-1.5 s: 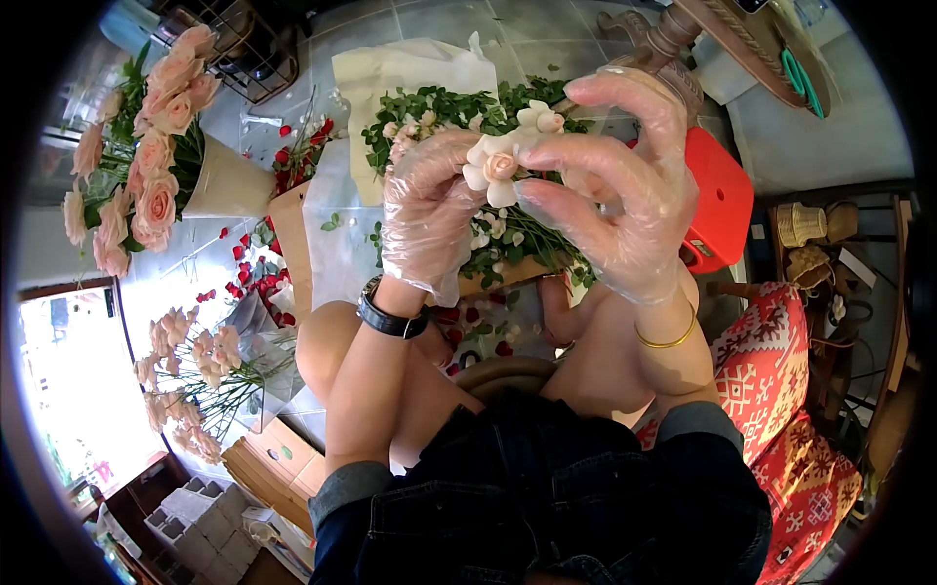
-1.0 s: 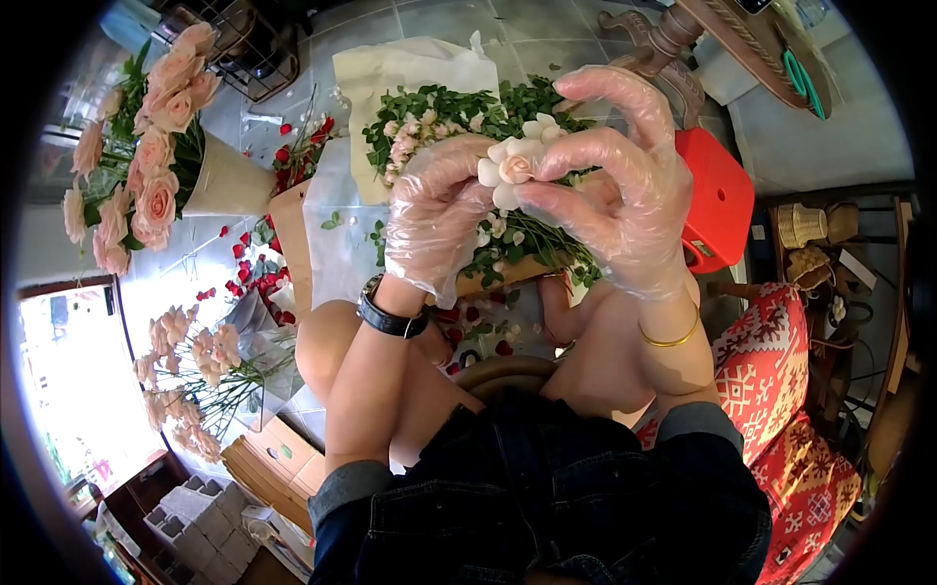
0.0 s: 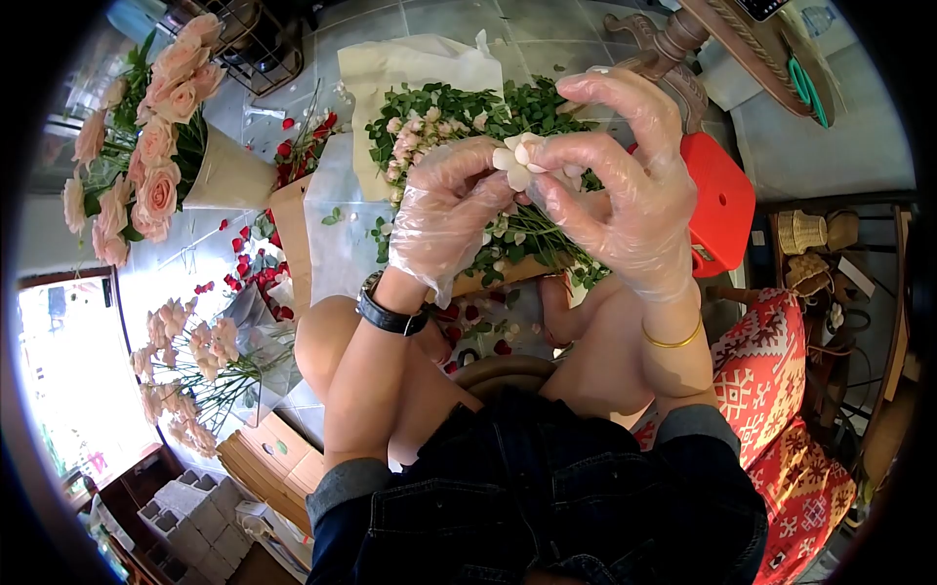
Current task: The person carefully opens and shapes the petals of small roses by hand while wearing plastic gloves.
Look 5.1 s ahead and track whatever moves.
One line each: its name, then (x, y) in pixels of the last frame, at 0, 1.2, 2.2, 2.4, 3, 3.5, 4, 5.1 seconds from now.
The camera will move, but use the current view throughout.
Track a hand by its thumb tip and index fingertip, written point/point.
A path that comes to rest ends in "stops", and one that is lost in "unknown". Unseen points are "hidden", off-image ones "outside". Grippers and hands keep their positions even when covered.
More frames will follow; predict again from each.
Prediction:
pale pink spray rose stem with three blooms: (527, 162) (523, 152) (479, 152) (499, 193) (487, 54) (371, 108) (395, 351) (511, 202)
left hand: (514, 182)/(525, 172) (506, 159)/(511, 143) (472, 179)/(461, 162) (464, 186)/(458, 157) (262, 345)/(260, 314) (302, 272)/(304, 240) (230, 328)/(232, 295) (485, 156)/(494, 123)
right hand: (551, 177)/(558, 157) (533, 203)/(543, 180) (541, 163)/(545, 126) (487, 196)/(479, 154) (392, 147)/(314, 140) (379, 179)/(412, 180) (352, 348)/(329, 311) (489, 175)/(503, 135)

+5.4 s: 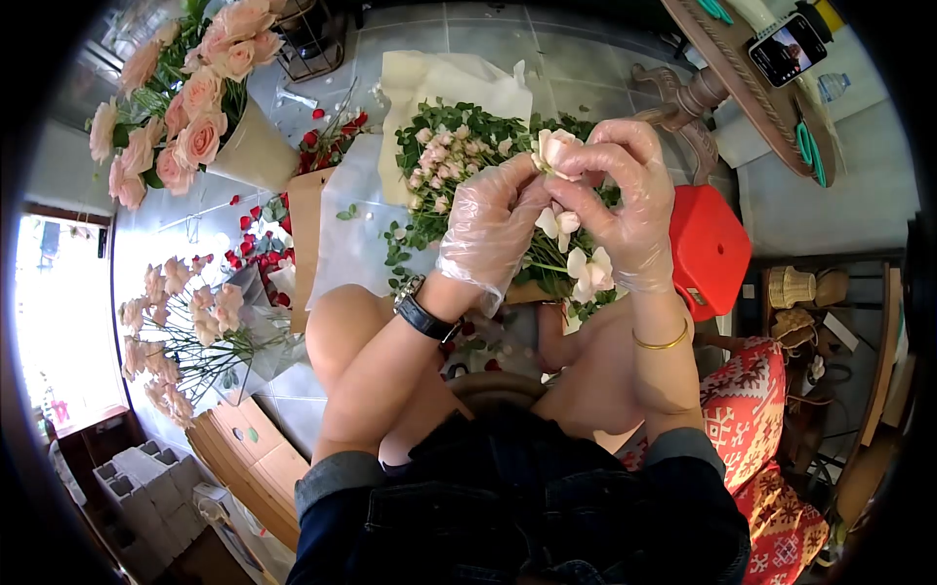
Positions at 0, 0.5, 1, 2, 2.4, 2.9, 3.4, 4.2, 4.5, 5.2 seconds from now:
pale pink spray rose stem with three blooms: (565, 216) (531, 209) (583, 233) (570, 232) (576, 233) (574, 227) (581, 232) (582, 237) (584, 237) (590, 242)
left hand: (551, 181)/(554, 173) (542, 184)/(555, 190) (545, 162)/(558, 177) (550, 181)/(559, 210) (554, 182)/(561, 206) (551, 178)/(566, 187) (560, 191)/(570, 177) (555, 184)/(570, 196) (559, 181)/(564, 193) (565, 188)/(570, 203)
right hand: (552, 187)/(568, 164) (583, 167)/(590, 151) (573, 177)/(594, 150) (567, 180)/(587, 164) (623, 164)/(635, 158) (572, 200)/(586, 179) (575, 179)/(593, 169) (602, 168)/(619, 163) (572, 182)/(592, 169) (582, 184)/(597, 160)

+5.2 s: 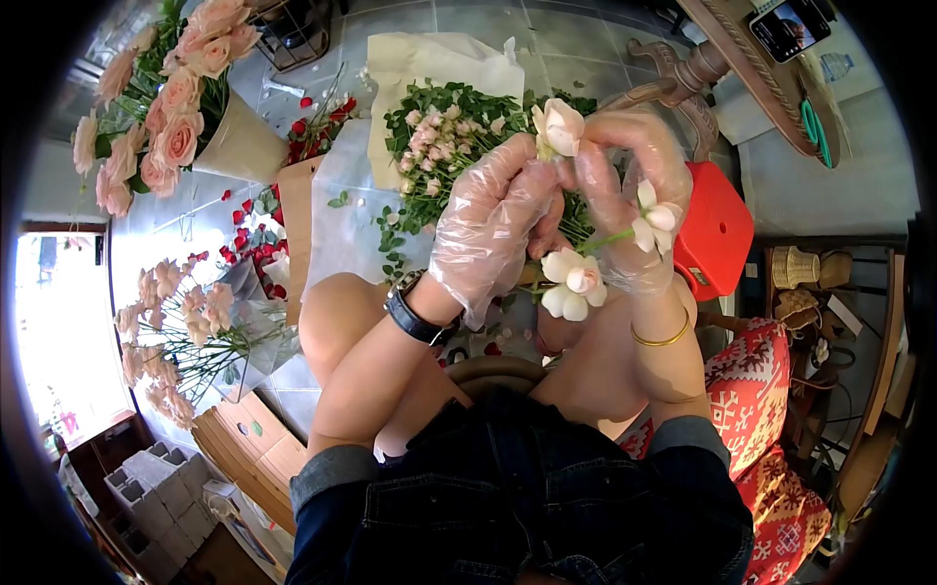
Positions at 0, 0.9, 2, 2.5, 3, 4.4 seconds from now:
pale pink spray rose stem with three blooms: (583, 227) (583, 225) (543, 289) (573, 253) (551, 257) (536, 226)
left hand: (553, 168)/(559, 184) (546, 162)/(553, 151) (557, 242)/(571, 240) (548, 221)/(546, 218) (536, 221)/(543, 196) (516, 171)/(540, 155)
right hand: (572, 163)/(588, 136) (557, 163)/(581, 146) (581, 234)/(579, 209) (588, 177)/(586, 158) (583, 254)/(584, 168) (590, 173)/(603, 141)

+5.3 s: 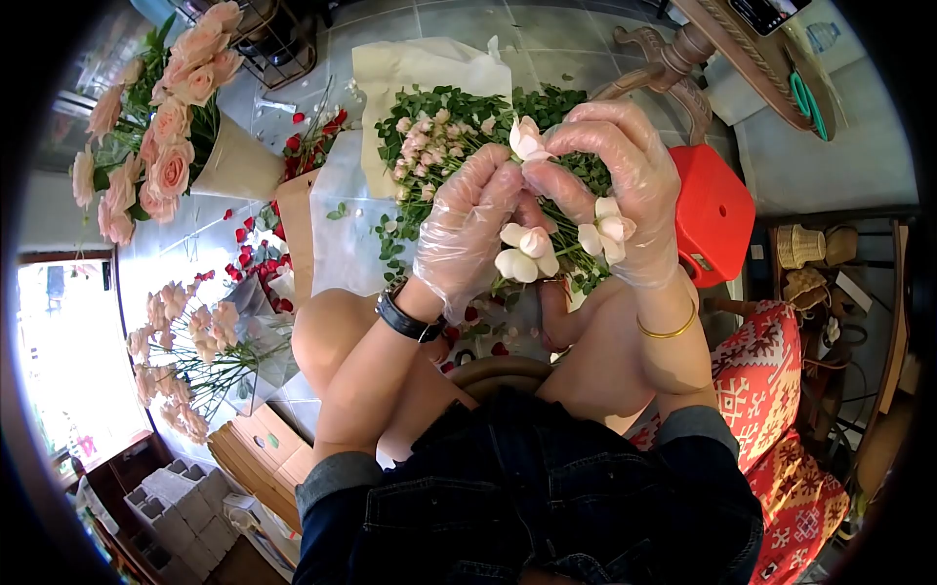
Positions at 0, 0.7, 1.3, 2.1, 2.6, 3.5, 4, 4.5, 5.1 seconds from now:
pale pink spray rose stem with three blooms: (546, 222) (549, 233) (543, 231) (545, 233) (538, 227) (555, 226) (550, 220) (546, 225) (515, 246)
left hand: (516, 169)/(532, 179) (517, 181)/(525, 159) (515, 179)/(512, 161) (526, 177)/(527, 167) (518, 178)/(521, 161) (521, 185)/(518, 172) (524, 179)/(516, 173) (521, 184)/(518, 172) (512, 199)/(520, 176)
right hand: (538, 172)/(564, 147) (526, 178)/(570, 140) (519, 188)/(549, 149) (546, 161)/(558, 146) (517, 202)/(557, 146) (517, 182)/(549, 153) (529, 159)/(549, 142) (528, 177)/(534, 147) (537, 243)/(544, 155)

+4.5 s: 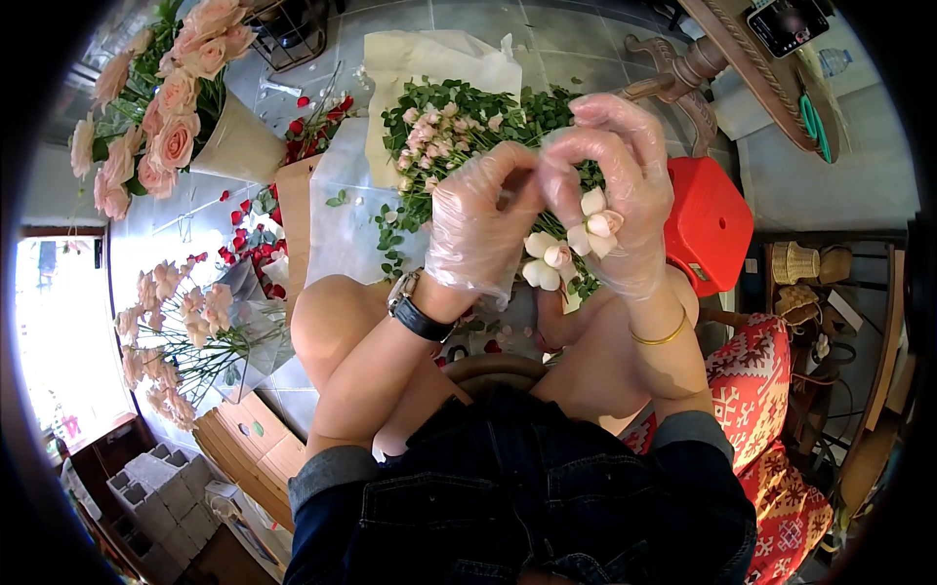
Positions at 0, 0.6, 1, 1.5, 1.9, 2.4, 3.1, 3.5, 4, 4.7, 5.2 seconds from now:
pale pink spray rose stem with three blooms: (568, 224) (540, 241) (544, 237) (539, 243) (544, 245) (522, 239) (530, 216) (536, 211) stops
left hand: (543, 180)/(541, 168) (535, 195)/(545, 173) (537, 218)/(539, 179) (535, 220)/(538, 179) (530, 209)/(539, 186) (529, 190)/(530, 167) (513, 176)/(513, 143) (517, 176)/(518, 150) (506, 167)/(505, 146) (525, 158)/(525, 148) (525, 166)/(530, 153)
right hand: (554, 174)/(567, 145) (566, 240)/(579, 153) (598, 173)/(594, 142) (594, 183)/(599, 153) (572, 195)/(571, 180) (598, 144)/(569, 146) (555, 182)/(577, 158) (565, 165)/(561, 167) (579, 153)/(558, 152) (555, 177)/(583, 142) (557, 172)/(580, 147)

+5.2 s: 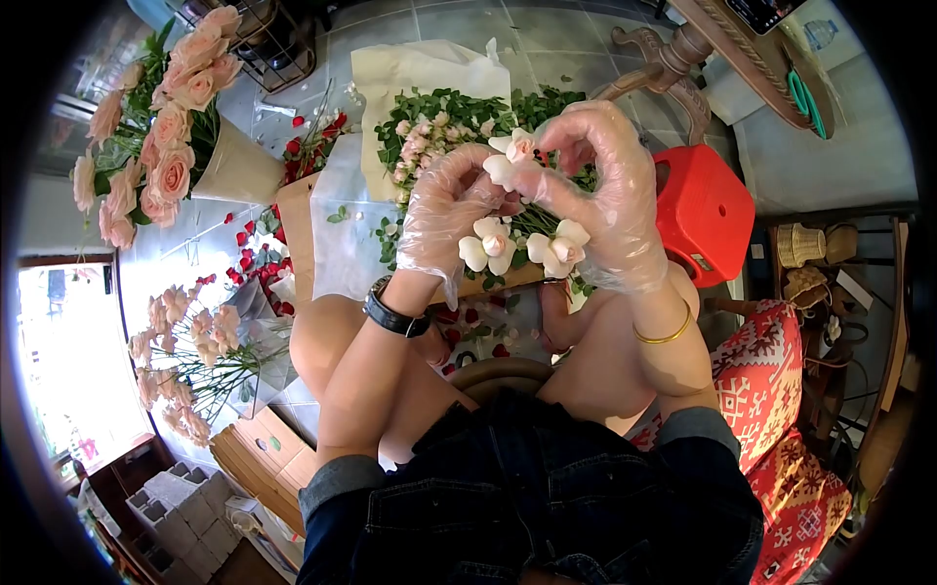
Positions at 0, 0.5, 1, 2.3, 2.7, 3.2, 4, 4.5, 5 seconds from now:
pale pink spray rose stem with three blooms: (517, 219) (516, 216) (518, 217) (505, 288) (505, 286) (504, 294) (505, 284) (503, 244) (513, 212)
left hand: (500, 174)/(505, 160) (500, 170)/(505, 160) (504, 173)/(507, 165) (521, 245)/(519, 239) (515, 247)/(518, 238) (513, 253)/(512, 244) (509, 242)/(512, 237) (491, 200)/(494, 185) (496, 198)/(497, 178)
right hand: (526, 178)/(547, 151) (532, 180)/(541, 161) (538, 173)/(545, 149) (581, 251)/(579, 206) (558, 240)/(558, 196) (556, 245)/(546, 224) (551, 238)/(548, 230) (590, 150)/(577, 144) (548, 191)/(560, 162)

